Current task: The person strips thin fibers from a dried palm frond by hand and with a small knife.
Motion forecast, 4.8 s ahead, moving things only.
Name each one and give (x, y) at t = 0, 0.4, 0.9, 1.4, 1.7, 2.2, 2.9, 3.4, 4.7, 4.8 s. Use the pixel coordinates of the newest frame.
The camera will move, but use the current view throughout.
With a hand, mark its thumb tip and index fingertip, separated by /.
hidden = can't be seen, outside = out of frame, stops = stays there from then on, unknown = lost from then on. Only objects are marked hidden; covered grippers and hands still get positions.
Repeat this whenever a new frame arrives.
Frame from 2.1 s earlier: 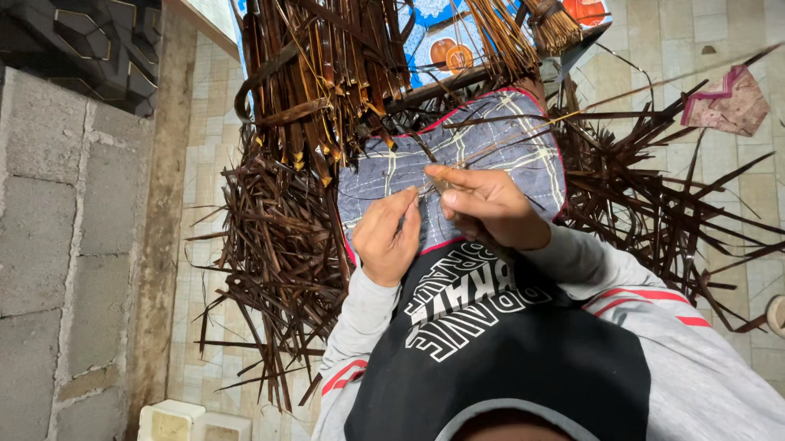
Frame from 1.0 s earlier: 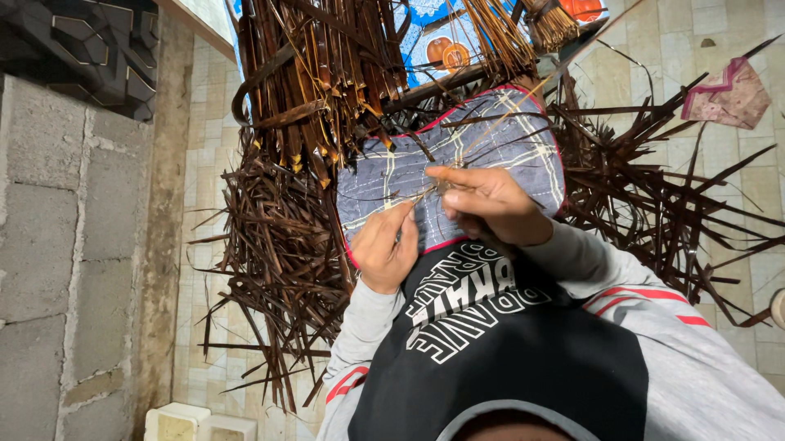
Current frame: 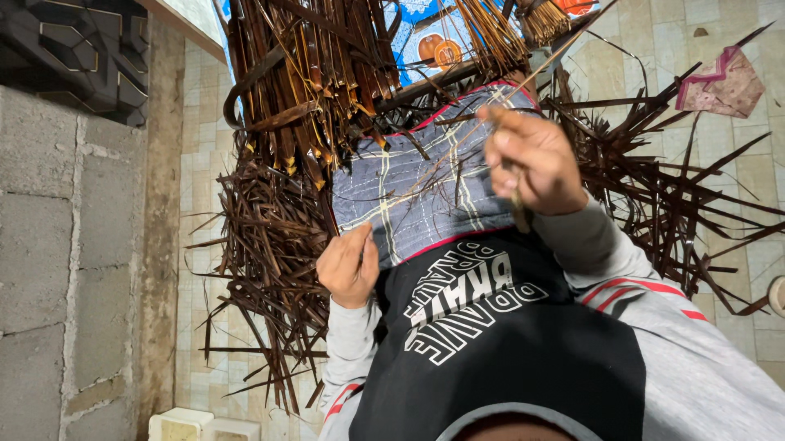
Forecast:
small knife with wooden handle: (510, 178) (493, 188) (493, 182) (477, 199) (488, 195) (483, 198) (508, 169) (474, 202) (523, 164) (523, 159)
thin dried palm frond rib: (472, 141) (482, 125) (500, 111) (497, 112) (486, 116) (496, 120) (486, 126) (499, 123) (465, 151) (462, 154)
left hand: (367, 234)/(372, 226) (375, 230)/(381, 222) (397, 205)/(402, 197) (425, 187)/(428, 181) (418, 199)/(423, 193) (415, 204)/(420, 200) (398, 211)/(402, 207) (420, 199)/(429, 194) (404, 220)/(411, 214) (403, 222)/(410, 216)
right hand: (500, 141)/(485, 106) (483, 165)/(467, 133) (481, 159)/(472, 125) (462, 180)/(446, 154) (472, 174)/(456, 145) (468, 179)/(449, 152) (496, 142)/(483, 106) (461, 188)/(440, 166) (510, 130)/(498, 96) (514, 128)/(506, 91)

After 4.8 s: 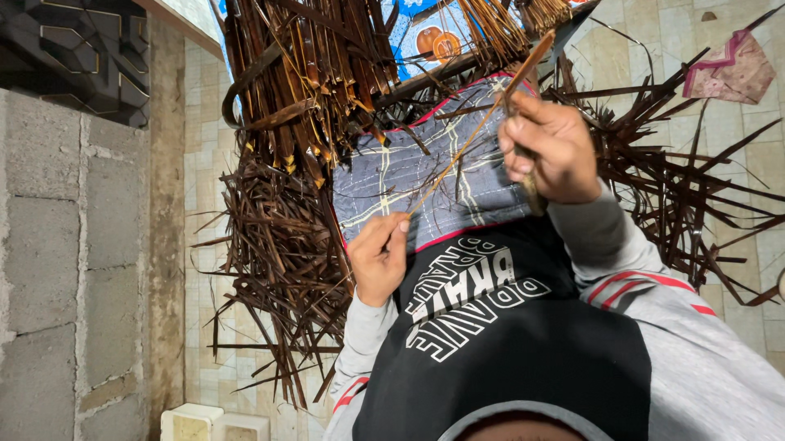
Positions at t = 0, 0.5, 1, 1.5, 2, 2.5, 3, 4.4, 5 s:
small knife with wooden handle: (522, 157) (497, 188) (575, 136) (485, 197) (522, 169) (467, 217) (519, 168) (495, 197) (551, 154)
thin dried palm frond rib: (460, 153) (459, 155) (435, 179) (448, 169) (442, 181) (445, 172) (442, 183) (441, 189) (438, 200)
left hand: (402, 222)/(409, 216) (405, 220)/(412, 216) (391, 238)/(401, 232) (405, 220)/(412, 218) (399, 231)/(406, 228) (411, 220)/(421, 218) (401, 233)/(410, 233) (407, 230)/(417, 229) (399, 242)/(408, 237)
right hand: (512, 126)/(504, 89) (480, 160)/(463, 133) (628, 63)/(609, 38) (465, 186)/(444, 156) (513, 132)/(492, 100) (452, 206)/(426, 186) (507, 139)/(491, 106) (477, 183)/(454, 159) (540, 120)/(521, 93)

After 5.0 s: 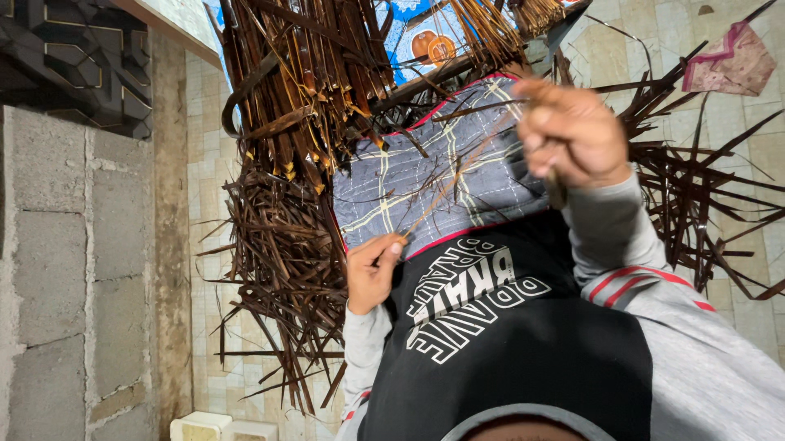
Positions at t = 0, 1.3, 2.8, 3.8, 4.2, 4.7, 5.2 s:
small knife with wooden handle: (546, 153) (516, 167) (528, 167) (499, 196) (559, 137) (483, 208) (514, 182)
thin dried palm frond rib: (435, 202) (433, 205) (425, 194) (425, 198) (408, 203) (422, 196) (416, 209)
left hand: (399, 244)/(408, 240) (403, 243)/(412, 243) (396, 233)/(403, 227) (408, 228)/(414, 220) (388, 235)/(392, 225) (404, 223)/(410, 215) (399, 231)/(403, 226)
right hand: (534, 119)/(514, 93) (494, 139)/(476, 146) (518, 132)/(500, 98) (483, 175)/(459, 137) (557, 95)/(552, 46) (466, 191)/(441, 161) (499, 154)/(484, 120)

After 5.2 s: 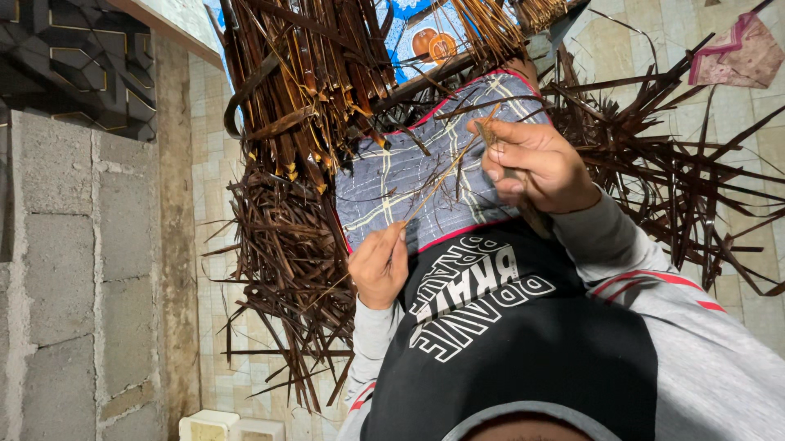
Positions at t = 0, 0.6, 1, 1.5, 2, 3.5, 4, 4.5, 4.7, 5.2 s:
small knife with wooden handle: (515, 181) (483, 211) (500, 198) (548, 143) (483, 208) (474, 207) (503, 183) (570, 140) (490, 197) (497, 197)
thin dried palm frond rib: (417, 208) (413, 202) (412, 208) (384, 214) (408, 205) (412, 205) (412, 215) (378, 215) (398, 213) (405, 220)
left hand: (400, 231)/(405, 225) (396, 225)/(399, 219) (393, 232)/(397, 226) (361, 246)/(363, 239) (389, 228)/(389, 224) (399, 223)/(403, 215) (400, 231)/(405, 226) (365, 246)/(370, 238) (387, 231)/(392, 227) (392, 236)/(398, 230)
right hand: (500, 153)/(485, 119) (463, 199)/(436, 158) (485, 178)/(460, 142) (543, 101)/(538, 55) (463, 195)/(443, 152) (455, 184)/(434, 157) (487, 152)/(469, 134) (578, 88)/(572, 61) (479, 183)/(444, 157) (475, 172)/(452, 149)

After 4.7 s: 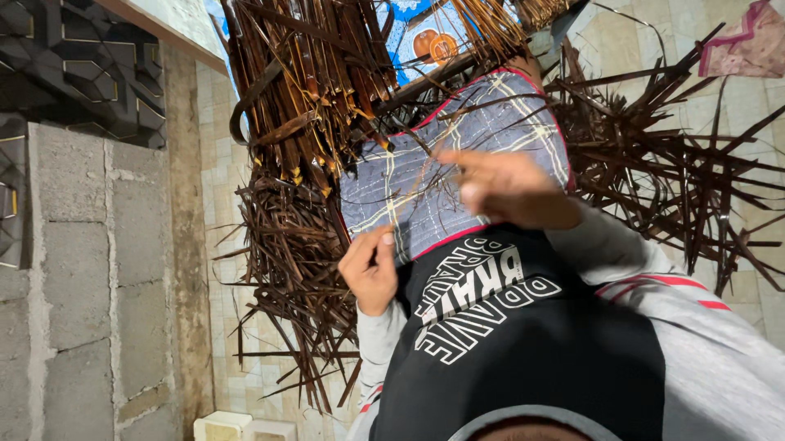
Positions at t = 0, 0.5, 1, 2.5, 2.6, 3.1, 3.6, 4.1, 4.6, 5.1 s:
small knife with wooden handle: (488, 196) (496, 196) (496, 189) (468, 213) (468, 210) (564, 133) (470, 208) (535, 156) (475, 214) (593, 125)
thin dried palm frond rib: (399, 214) (405, 221) (396, 212) (405, 214) (405, 215) (365, 224) (398, 221) (378, 214) (402, 222) (360, 225)
left hand: (388, 232)/(393, 228) (393, 237)/(399, 231) (383, 235)/(389, 228) (391, 229)/(397, 222) (393, 230)/(399, 224) (349, 244)/(354, 238) (383, 237)/(387, 231) (361, 252)/(367, 245) (390, 236)/(396, 230) (341, 253)/(344, 244)
right hand: (476, 183)/(442, 157) (473, 172)/(450, 149) (483, 183)/(460, 139) (456, 206)/(427, 182) (455, 199)/(426, 174) (567, 84)/(550, 38) (456, 194)/(430, 167) (523, 110)/(502, 71) (458, 201)/(431, 179) (612, 72)/(603, 38)

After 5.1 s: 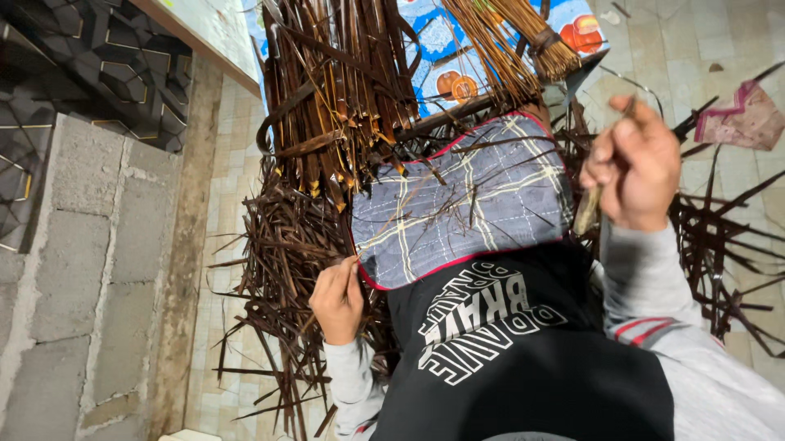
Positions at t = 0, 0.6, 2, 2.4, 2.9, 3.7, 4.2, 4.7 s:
small knife with wooden handle: (601, 172) (473, 226) (473, 235) (490, 225) (488, 237) (535, 193) (559, 175) (594, 155)
thin dried palm frond rib: (374, 241) (370, 146) (480, 132) (496, 134) (501, 136) (493, 156) (474, 174) (445, 190)
left hand: (352, 266)/(357, 258) (410, 195)/(415, 174) (437, 210)/(444, 203) (437, 218)/(444, 213) (438, 217)/(449, 214) (397, 258)/(407, 255) (354, 281)/(359, 272) (304, 296)/(307, 288)
right hand: (621, 127)/(614, 98) (456, 234)/(455, 215) (458, 227)/(440, 195) (476, 210)/(454, 182) (469, 225)/(444, 201) (517, 168)/(500, 139) (544, 145)/(523, 118) (591, 121)/(582, 87)

